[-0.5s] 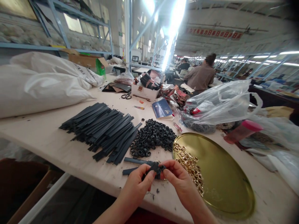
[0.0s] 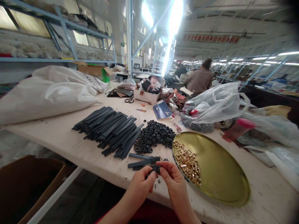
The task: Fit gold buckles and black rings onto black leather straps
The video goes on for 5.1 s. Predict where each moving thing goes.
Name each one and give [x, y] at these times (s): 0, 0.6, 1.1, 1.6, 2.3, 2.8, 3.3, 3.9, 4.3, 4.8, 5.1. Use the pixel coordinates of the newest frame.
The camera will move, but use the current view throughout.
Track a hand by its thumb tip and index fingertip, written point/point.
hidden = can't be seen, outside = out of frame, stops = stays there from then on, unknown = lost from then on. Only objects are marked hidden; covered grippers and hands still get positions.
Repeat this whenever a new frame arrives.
black leather strap with gold buckle: [155, 170] [153, 173] [155, 177] [160, 187] [157, 186] [157, 185] [160, 193] [159, 190] [161, 185] [163, 187] [163, 189]
black ring: [157, 168] [155, 173] [157, 176] [160, 187] [158, 186] hidden hidden hidden hidden hidden hidden
left hand: [155, 173]/[154, 181] [153, 176]/[156, 184] [155, 180]/[157, 189] [159, 189]/[161, 203] [156, 188]/[156, 200] [157, 186]/[156, 200] [159, 194]/[159, 208] [161, 193]/[166, 194] [163, 187]/[167, 190] [163, 190]/[166, 194] [163, 189]/[163, 203]
right hand: [159, 168]/[159, 164] [158, 172]/[158, 173] [159, 175]/[157, 174] [163, 185]/[160, 182] [160, 182]/[157, 181] [159, 183]/[156, 183] [163, 191]/[160, 188] [164, 188]/[153, 183] [166, 180]/[155, 178] [164, 188]/[155, 185] [166, 185]/[165, 196]

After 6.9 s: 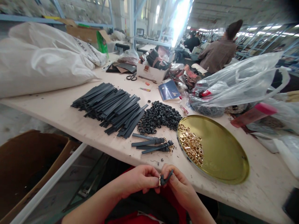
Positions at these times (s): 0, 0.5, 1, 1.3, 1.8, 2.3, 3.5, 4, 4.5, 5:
black leather strap with gold buckle: [164, 179] [159, 167] [161, 169] [158, 172] [157, 177] [162, 179] [161, 147] [156, 154] [153, 154] [153, 154]
left hand: [164, 182]/[161, 184] [157, 172]/[158, 169] [159, 170]/[159, 169] [157, 168]/[158, 170] [158, 171]/[158, 170] [161, 185]/[163, 180] [160, 155]/[162, 144] [164, 156]/[163, 156] [136, 121]/[132, 120] [133, 121]/[133, 119]
right hand: [170, 173]/[165, 181] [159, 170]/[162, 166] [163, 171]/[162, 169] [158, 183]/[159, 168] [158, 176]/[158, 172] [166, 172]/[170, 172] [166, 149]/[163, 144] [179, 153]/[176, 149] [182, 159]/[179, 155] [189, 159]/[186, 155]

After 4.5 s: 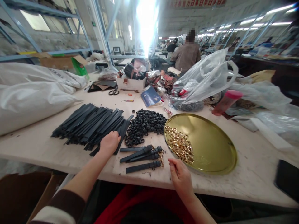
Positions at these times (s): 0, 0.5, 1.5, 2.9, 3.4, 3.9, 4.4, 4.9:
black leather strap: [119, 136] [117, 134] [133, 168] [143, 164] [144, 167] [145, 157] [147, 156] [148, 161]
gold buckle: hidden hidden hidden hidden hidden hidden [169, 139] [162, 146]
left hand: [121, 137]/[118, 136] [114, 138]/[116, 136] [137, 160]/[144, 162] [143, 169]/[146, 176] [144, 171]/[146, 181] [144, 160]/[145, 158] [145, 159]/[147, 162] [149, 167]/[150, 166]
right hand: [171, 164]/[168, 161] [176, 164]/[173, 160] [156, 134]/[155, 139] [149, 154]/[150, 157] [146, 160]/[144, 153] [147, 158]/[147, 149] [170, 140]/[169, 143] [154, 167]/[145, 159]

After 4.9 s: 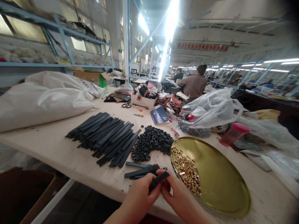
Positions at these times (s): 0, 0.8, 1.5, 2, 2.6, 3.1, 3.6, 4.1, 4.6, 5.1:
black leather strap: [158, 180] [150, 186] [151, 194] [154, 199] [155, 198] [152, 187] [149, 168] [156, 183] [148, 192] [148, 194]
gold buckle: [171, 167] [156, 183] [152, 191] [153, 197] [151, 196] [151, 185] [151, 187] [152, 190] [153, 192] [149, 190]
black ring: hidden hidden hidden hidden hidden hidden [164, 152] [159, 178] [155, 191] [151, 193]
left hand: [159, 186]/[160, 187] [148, 191]/[150, 199] [153, 200]/[154, 201] [155, 199]/[152, 207] [155, 198]/[153, 206] [155, 192]/[154, 187] [150, 170]/[148, 178] [157, 187]/[154, 198] [151, 198]/[151, 185] [148, 194]/[146, 195]
right hand: [164, 188]/[155, 177] [159, 181]/[155, 176] [154, 193]/[153, 191] [158, 193]/[157, 200] [159, 196]/[158, 198] [160, 178]/[156, 192] [165, 154]/[164, 156] [159, 179]/[158, 178] [156, 187]/[155, 184] [153, 188]/[149, 189]

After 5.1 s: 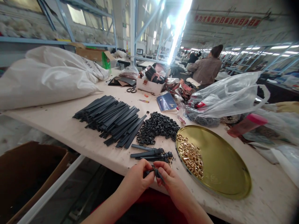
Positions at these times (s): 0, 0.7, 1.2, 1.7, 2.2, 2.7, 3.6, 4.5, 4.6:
black leather strap: [153, 172] [157, 175] [157, 190] [157, 196] [157, 189] [158, 178] [149, 160] [155, 159] [155, 159]
black leather strap: hidden hidden hidden hidden hidden hidden [136, 129] [138, 164] [136, 161]
gold buckle: [154, 169] [167, 174] [164, 190] [168, 191] [166, 186] [167, 175] [166, 161] hidden hidden
left hand: [153, 172]/[151, 173] [162, 180]/[160, 175] [161, 201]/[166, 190] [162, 199]/[164, 190] [158, 195]/[154, 202] [158, 180]/[155, 189] [136, 139]/[134, 139] [146, 147]/[142, 153] [147, 146]/[141, 151]
right hand: [158, 168]/[154, 168] [160, 172]/[159, 171] [158, 193]/[157, 193] [160, 191]/[159, 192] [160, 185]/[158, 185] [163, 174]/[161, 175] [162, 158]/[162, 154] [160, 148]/[160, 153] [171, 135]/[170, 135]

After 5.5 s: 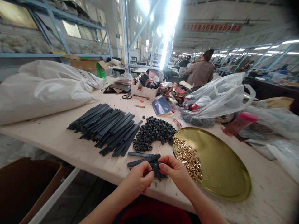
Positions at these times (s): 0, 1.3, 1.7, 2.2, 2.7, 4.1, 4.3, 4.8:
black leather strap: [155, 169] [158, 159] [157, 173] [155, 173] [152, 177] [154, 179] [150, 165] [146, 156]
gold buckle: hidden hidden hidden [159, 177] [158, 172] [149, 181] hidden hidden
left hand: [154, 174]/[151, 176] [160, 162]/[161, 160] [157, 179]/[160, 181] [153, 177]/[152, 186] [151, 182]/[150, 192] [154, 186]/[148, 187] [148, 170]/[148, 165] [143, 157]/[143, 161]
right hand: [158, 165]/[158, 163] [165, 164]/[162, 162] [160, 186]/[151, 164] [158, 179]/[157, 177] [160, 172]/[154, 169] [152, 182]/[155, 186] [153, 154]/[153, 161] [153, 148]/[151, 149]

